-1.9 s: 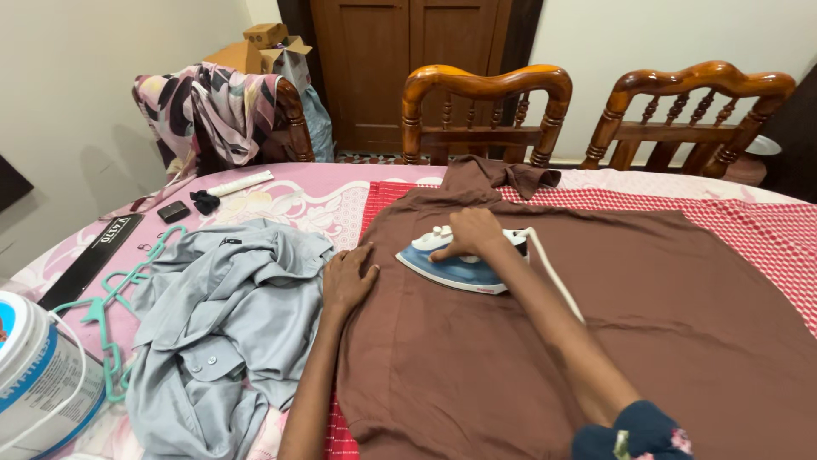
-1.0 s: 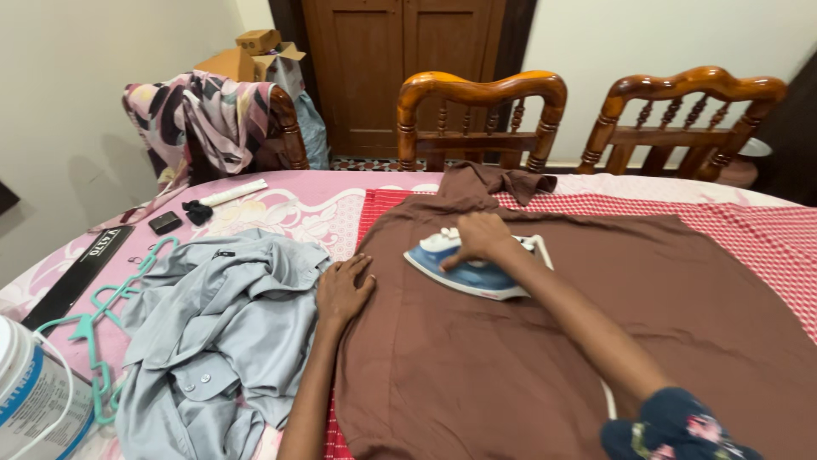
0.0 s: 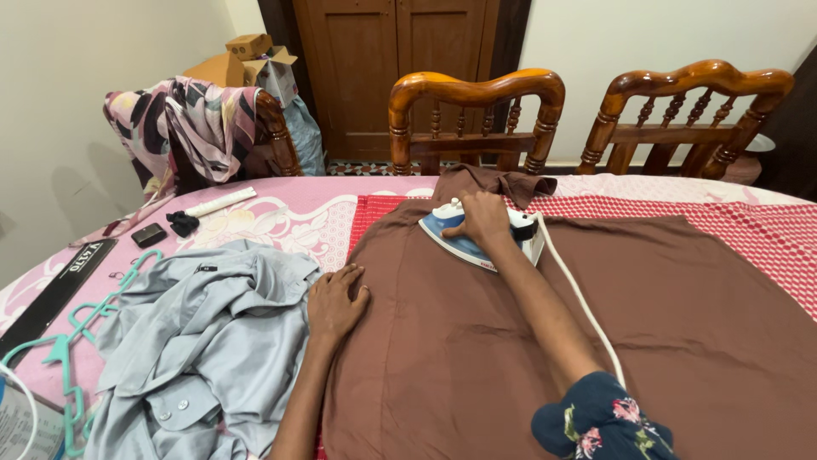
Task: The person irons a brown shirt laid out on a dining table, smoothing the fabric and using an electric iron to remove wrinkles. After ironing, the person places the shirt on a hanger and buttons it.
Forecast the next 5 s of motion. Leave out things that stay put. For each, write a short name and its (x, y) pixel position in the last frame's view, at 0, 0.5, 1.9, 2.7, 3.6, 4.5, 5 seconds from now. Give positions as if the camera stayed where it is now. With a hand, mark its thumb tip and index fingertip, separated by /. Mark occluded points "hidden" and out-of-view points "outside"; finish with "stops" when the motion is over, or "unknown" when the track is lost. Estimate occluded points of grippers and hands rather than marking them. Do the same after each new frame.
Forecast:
blue and white electric iron: (479, 238) (536, 286) (589, 297) (547, 235) (611, 276) (662, 315) (651, 277)
left hand: (364, 288)/(360, 267) (374, 285)/(359, 265) (405, 278)/(414, 247) (396, 292)/(412, 257) (401, 287)/(411, 266) (446, 277)/(448, 267) (501, 301)/(467, 270)
right hand: (441, 238)/(469, 205) (514, 307)/(521, 254) (558, 309)/(576, 262) (507, 223)/(537, 208) (574, 277)/(613, 252) (634, 324)/(655, 281) (608, 269)/(649, 248)

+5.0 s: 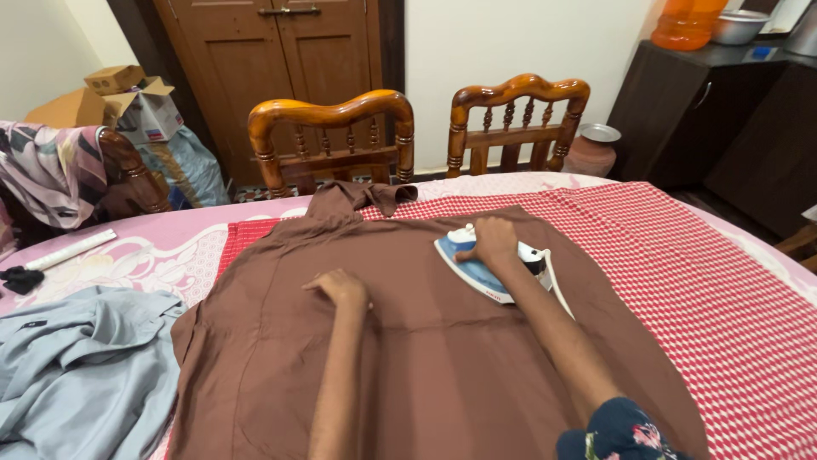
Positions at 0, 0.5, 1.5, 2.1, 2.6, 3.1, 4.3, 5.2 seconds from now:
blue and white electric iron: (490, 264) (493, 252) (514, 246) (597, 276) (531, 250) (583, 269) (622, 281) (627, 283)
left hand: (368, 308)/(335, 284) (364, 296)/(366, 269) (375, 305)/(368, 278) (383, 297)/(376, 269) (418, 305)/(382, 285) (416, 301)/(377, 273) (401, 275)/(394, 273) (408, 270)/(410, 268)
right hand: (456, 263)/(486, 239) (468, 259)/(491, 228) (481, 244)/(512, 222) (574, 282)/(595, 253) (499, 248)/(525, 224) (558, 271)/(585, 244) (588, 279)/(623, 254) (589, 280)/(626, 258)

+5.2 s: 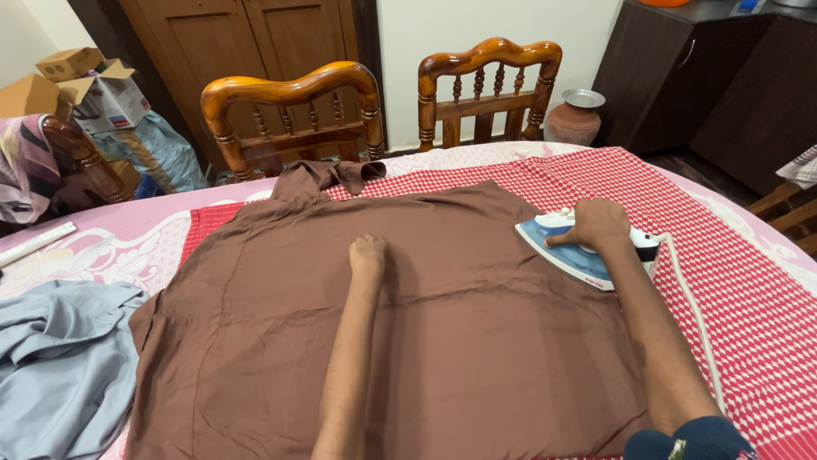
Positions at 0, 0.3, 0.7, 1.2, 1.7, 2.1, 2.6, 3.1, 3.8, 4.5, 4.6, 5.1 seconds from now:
blue and white electric iron: (585, 250) (583, 250) (550, 230) (472, 208) (549, 230) (567, 250) (512, 213) (506, 207) (641, 282) (712, 284) (730, 299) (691, 319)
left hand: (375, 248)/(378, 245) (375, 278)/(382, 252) (398, 275)/(381, 261) (393, 282)/(380, 256) (405, 280)/(382, 238) (406, 280)/(384, 240) (404, 284)/(379, 239) (408, 284)/(382, 241) (388, 299)/(376, 277) (526, 340)/(537, 325) (555, 345)/(563, 321) (495, 327)/(499, 312)
right hand: (547, 248)/(585, 225) (544, 247)/(582, 222) (515, 228)/(552, 205) (442, 208)/(470, 182) (517, 221)/(553, 201) (535, 247)/(572, 223) (481, 213)/(512, 186) (470, 202)/(501, 178) (597, 268)/(647, 255) (737, 280)/(748, 295) (753, 301)/(757, 307) (650, 315)/(684, 321)

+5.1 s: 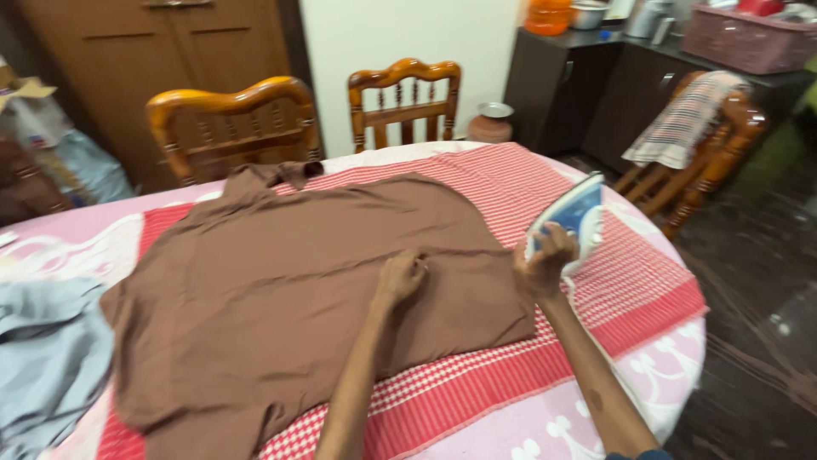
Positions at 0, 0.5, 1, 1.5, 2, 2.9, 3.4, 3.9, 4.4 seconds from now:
brown shirt: (322, 287) (337, 284) (330, 284) (333, 285) (336, 283) (323, 250) (309, 255) (307, 267) (306, 259)
left hand: (423, 263)/(425, 253) (200, 280)/(193, 279) (165, 278)/(132, 270) (157, 265)/(147, 264) (172, 261)/(191, 256) (194, 230)/(200, 223) (155, 256)/(134, 228) (184, 345)/(156, 333) (170, 361)/(170, 366)
right hand: (522, 237)/(537, 232) (451, 222)/(485, 207) (441, 221)/(466, 216) (432, 206)/(436, 203) (424, 211)/(441, 208) (405, 174)/(434, 157) (435, 243)/(449, 207) (491, 278)/(490, 268) (515, 275)/(508, 271)

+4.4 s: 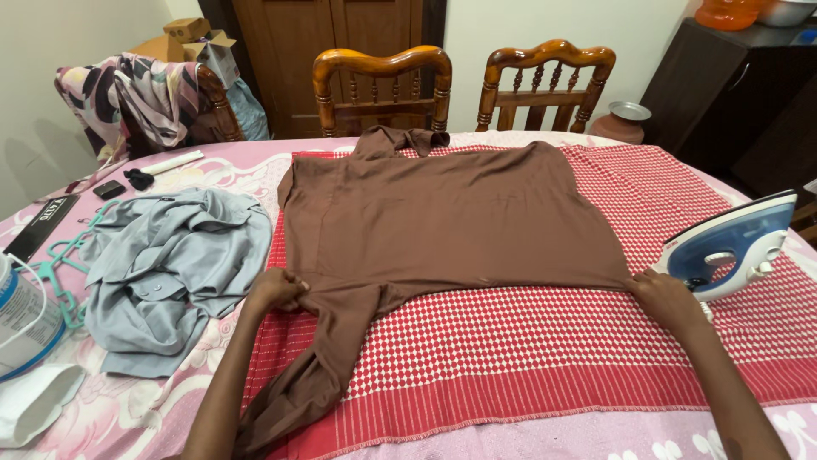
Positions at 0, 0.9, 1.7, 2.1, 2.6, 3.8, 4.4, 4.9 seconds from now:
blue and white electric iron: (728, 249) (728, 249) (728, 249) (728, 249) (728, 249) (382, 246) (332, 249) (327, 242)
left hand: (306, 286)/(304, 291) (327, 290)/(318, 250) (394, 272)/(389, 258) (428, 297)/(410, 260) (524, 279)/(520, 242) (290, 247)/(280, 253) (278, 251)/(275, 259) (283, 250)/(275, 265)
right hand: (640, 289)/(632, 284) (330, 265)/(327, 242) (429, 259)/(437, 237) (564, 268)/(582, 248) (742, 286)/(787, 288) (368, 252)/(386, 224) (315, 254)/(330, 229) (307, 245)/(322, 221)

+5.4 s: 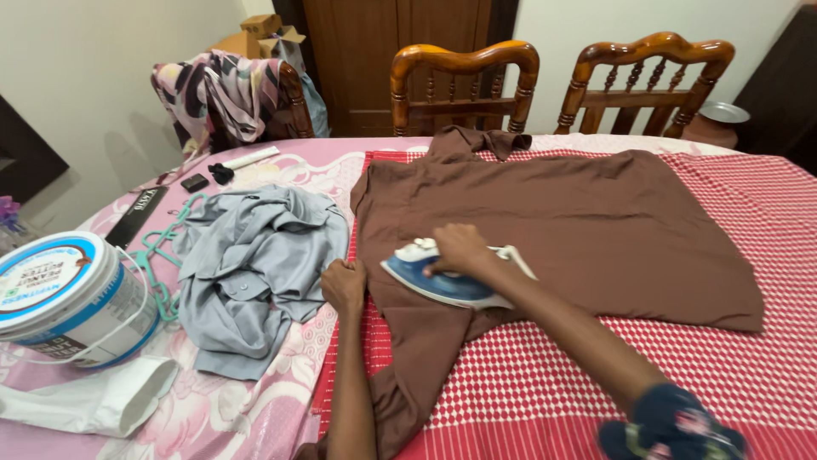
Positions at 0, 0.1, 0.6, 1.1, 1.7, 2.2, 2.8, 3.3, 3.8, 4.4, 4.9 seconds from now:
blue and white electric iron: (451, 275) (477, 285) (479, 277) (490, 276) (514, 275) (520, 256) (563, 276) (575, 245) (647, 301) (634, 245) (724, 324)
left hand: (355, 260)/(349, 270) (350, 259)/(346, 268) (408, 248)/(390, 230) (411, 254)/(389, 239) (469, 301)/(435, 248) (469, 306)/(438, 250) (470, 301)/(480, 237) (468, 295)/(480, 231) (550, 307)/(535, 237) (545, 303)/(541, 246) (552, 315)/(577, 255)
right hand: (426, 277)/(444, 244) (460, 288)/(479, 255) (448, 274)/(471, 248) (469, 279)/(488, 247) (487, 272)/(515, 247) (498, 256)/(524, 233) (534, 270)/(565, 249) (549, 239)/(578, 219) (614, 294)/(652, 275) (604, 231)/(638, 215) (684, 309)/(732, 304)

